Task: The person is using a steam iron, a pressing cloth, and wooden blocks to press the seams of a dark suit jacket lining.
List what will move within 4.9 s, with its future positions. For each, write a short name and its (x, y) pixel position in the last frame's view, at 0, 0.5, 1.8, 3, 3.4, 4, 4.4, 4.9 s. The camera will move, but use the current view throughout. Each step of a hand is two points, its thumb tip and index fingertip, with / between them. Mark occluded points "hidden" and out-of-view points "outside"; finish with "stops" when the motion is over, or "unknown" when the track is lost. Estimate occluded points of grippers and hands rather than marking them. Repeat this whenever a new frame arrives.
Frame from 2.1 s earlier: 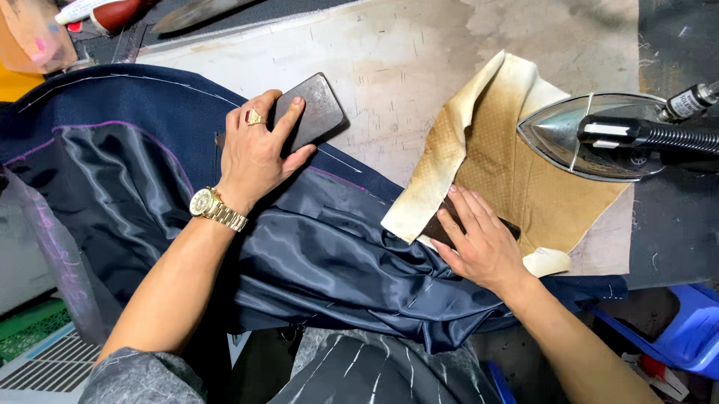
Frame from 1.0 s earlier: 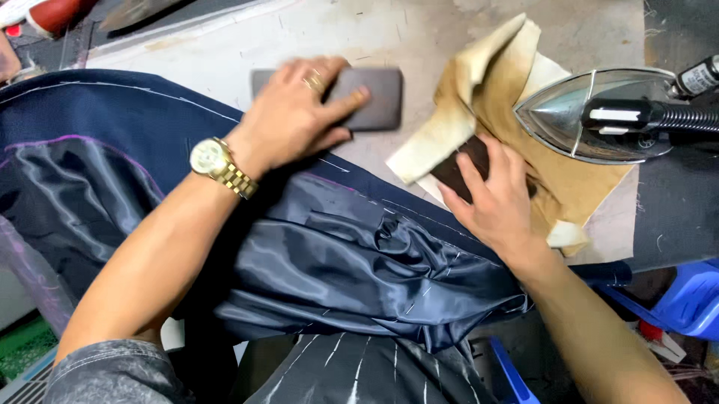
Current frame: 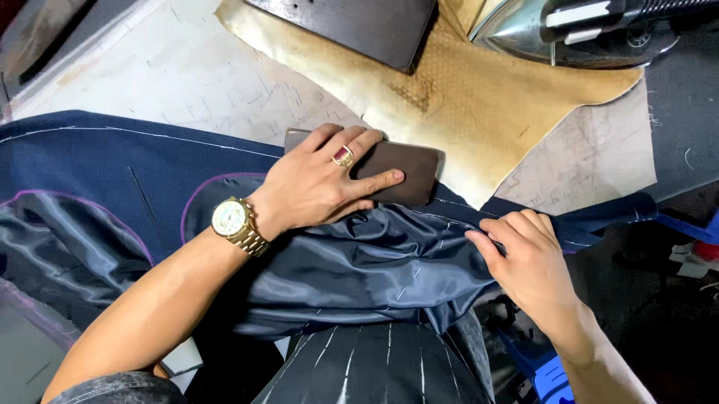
navy suit jacket with satin lining: (270, 247) (270, 247) (270, 247) (234, 253) (193, 248) (199, 267) (211, 267) (145, 283)
gray-brown wooden block: (365, 168) (412, 181) (176, 15) (176, 15) (176, 15) (176, 15) (201, 10) (121, 111)
left hand: (377, 202)/(404, 172) (420, 217)/(451, 191) (103, 83)/(99, 54) outside outside (106, 236)/(84, 220) (164, 75)/outside (151, 158)/(72, 127)
right hand: (469, 235)/(481, 229) (476, 237)/(496, 221) (484, 117)/(497, 85) (508, 224)/(517, 239) (350, 174)/(362, 166) (447, 206)/(459, 211) (397, 209)/(413, 208) (263, 283)/(249, 260)

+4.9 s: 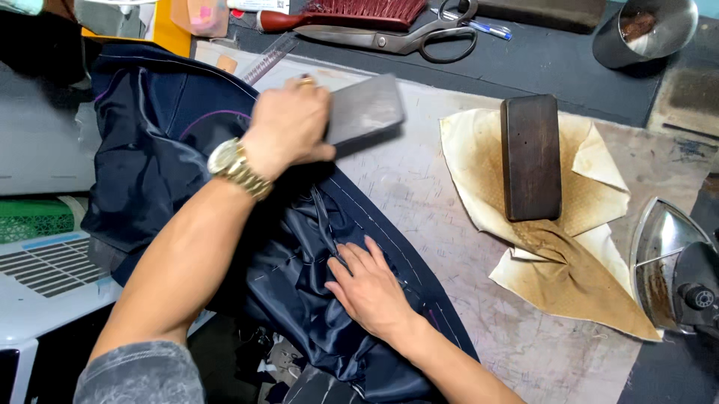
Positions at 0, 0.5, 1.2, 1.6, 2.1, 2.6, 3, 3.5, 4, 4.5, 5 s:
navy suit jacket with satin lining: (264, 219) (259, 222) (278, 246) (268, 257) stops
scorched tan pressing cloth: (539, 222) (539, 222) (539, 222) (556, 224) (530, 129) (436, 187) (440, 179) stops
steam iron with black handle: (683, 275) (683, 275) (683, 275) (683, 275) (683, 275) (683, 275) (683, 275) (470, 240) (392, 214) (410, 235) (382, 213)
gray-brown wooden block: (343, 118) (290, 136) stops
left hand: (336, 155)/(317, 106) (352, 222)/(323, 185) (432, 281)/(441, 267) (491, 163)/(476, 168) (388, 117)/(375, 114) (348, 208)/(338, 186) (486, 342)/(486, 341) (501, 342)/(496, 347) (511, 346)/(502, 356) (514, 338)/(510, 356) (513, 343)/(509, 354)
right hand: (330, 283)/(335, 261) (451, 304)/(469, 302) (465, 298)/(481, 296) (522, 277)/(533, 271) (574, 323)/(572, 317) (559, 324)/(587, 307) (716, 310)/outside (447, 240)/(474, 246) (342, 209)/(376, 206) (366, 239)/(402, 228) (334, 209)/(370, 203)

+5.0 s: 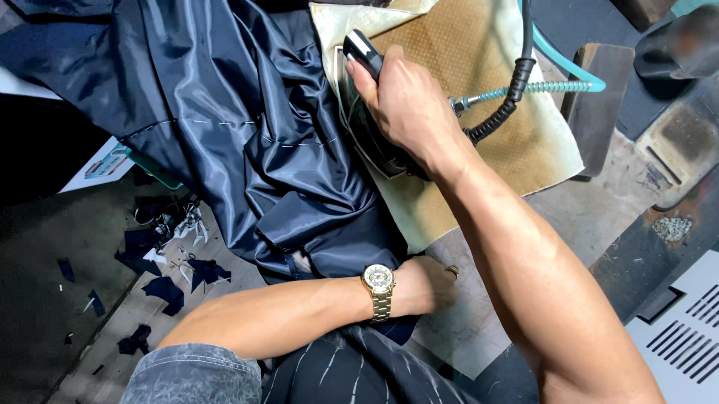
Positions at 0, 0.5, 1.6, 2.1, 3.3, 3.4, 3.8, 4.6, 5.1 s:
steam iron with black handle: (384, 112) (393, 136) (438, 155) (415, 144) (532, 273) (541, 273) (564, 268) stops
gray-brown wooden block: outside outside outside outside outside outside outside outside (352, 12)
dark brown wooden block: (598, 109) (598, 109) (562, 128) outside (396, 158) (395, 157) (397, 158) (397, 158) (398, 151)
left hand: (437, 293)/(429, 301) (436, 291)/(430, 299) (591, 99)/(598, 101) (667, 66)/outside (391, 184)/(422, 184) (392, 185)/(422, 185) (395, 96)/(416, 85) outside (325, 46)/(364, 53)
right hand: (352, 64)/(388, 84) (365, 94)/(398, 110) (410, 95)/(410, 111) (376, 112)/(404, 126) (555, 252)/(562, 275) (573, 254)/(577, 276) (539, 298)/(579, 278) (327, 63)/(339, 45) (364, 122)/(390, 109)

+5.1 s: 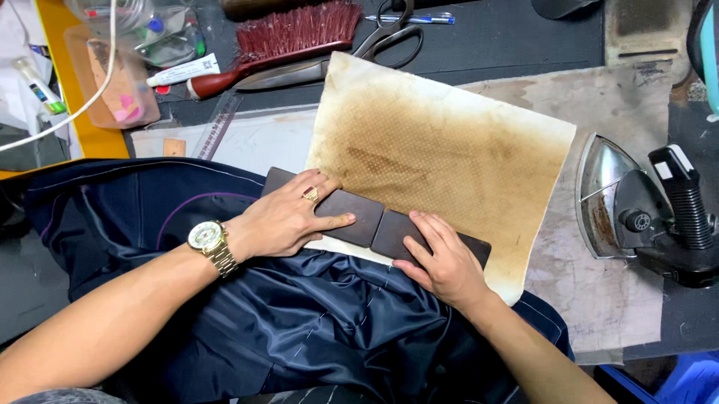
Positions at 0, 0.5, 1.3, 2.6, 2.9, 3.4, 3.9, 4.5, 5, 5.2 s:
navy suit jacket with satin lining: (281, 292) (281, 292) (281, 292) (298, 298) (308, 296) (274, 264) (293, 276) (279, 278) (272, 263) (272, 263)
scorched tan pressing cloth: (438, 174) (438, 174) (464, 158) (455, 96) (455, 96) (455, 96) (455, 96) (455, 96) (455, 96) (463, 86)
gray-brown wooden block: (324, 208) (329, 206) (323, 117) stops
dark brown wooden block: (431, 244) (433, 244) (508, 204) (492, 185) stops
left hand: (325, 237)/(352, 218) (329, 236)/(357, 219) (415, 126)/(419, 123) (247, 186)/(227, 175) (191, 188)/(179, 172) (305, 209)/(296, 212) (398, 270)/(376, 239) (361, 243)/(339, 230) (357, 149)/(355, 145) (378, 122)/(367, 118)
right hand: (396, 262)/(404, 238) (400, 259)/(409, 236) (478, 220)/(503, 205) (563, 350)/(555, 354) (584, 325)/(575, 327) (531, 344)/(543, 344) (563, 309)/(565, 327) (508, 285)/(519, 287) (510, 238)/(514, 233) (439, 155)/(453, 125)

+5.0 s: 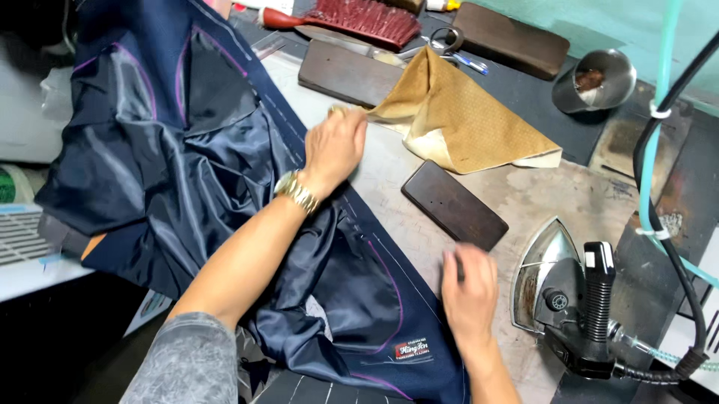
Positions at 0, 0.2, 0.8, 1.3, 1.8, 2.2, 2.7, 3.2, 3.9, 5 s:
scorched tan pressing cloth: (461, 116) (466, 120) (516, 181) (610, 218) (564, 195) (518, 222) (457, 230) (418, 240) stops
steam iron with black handle: (565, 297) (565, 297) (565, 297) (565, 297) (565, 297) (565, 297) (565, 297) (565, 297) (604, 311) (371, 227)
dark brown wooden block: (454, 208) (454, 208) (463, 225) (490, 181) stops
left hand: (363, 124)/(363, 122) (391, 117)/(383, 109) (437, 222)/(439, 200) (521, 268)/(488, 186) (381, 102)/(403, 82) (336, 119)/(345, 123) (300, 166)/(326, 164) (372, 236)/(365, 199) (409, 343)/(420, 341) (467, 372)/(454, 390)
right hand: (446, 256)/(452, 254) (424, 165)/(446, 148) (645, 166)/(657, 161) outside outside (694, 341)/(691, 338) (521, 378)/(528, 368) (534, 361)/(556, 357) (631, 285)/(644, 284) (337, 198)/(369, 199)

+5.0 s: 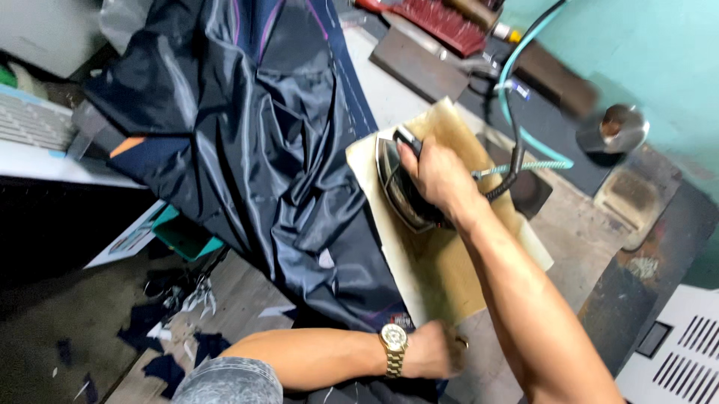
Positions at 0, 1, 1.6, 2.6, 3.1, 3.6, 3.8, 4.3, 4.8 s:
steam iron with black handle: (418, 185) (426, 204) (435, 241) (420, 192) (419, 185) (424, 199) (427, 216) (445, 276) (436, 239)
left hand: (457, 350)/(443, 363) (469, 355)/(458, 356) (464, 349)/(458, 354) (463, 355)/(455, 374) (456, 347)/(456, 372) (461, 353)/(458, 367) (465, 353)/(460, 369) (469, 347)/(465, 366) (465, 351)/(457, 371)
right hand: (401, 148)/(423, 160) (409, 164)/(426, 175) (417, 209)/(436, 217) (400, 157)/(425, 169) (398, 149)/(422, 165) (404, 161)/(427, 176) (408, 180)/(429, 192) (427, 244)/(448, 250) (415, 208)/(439, 215)

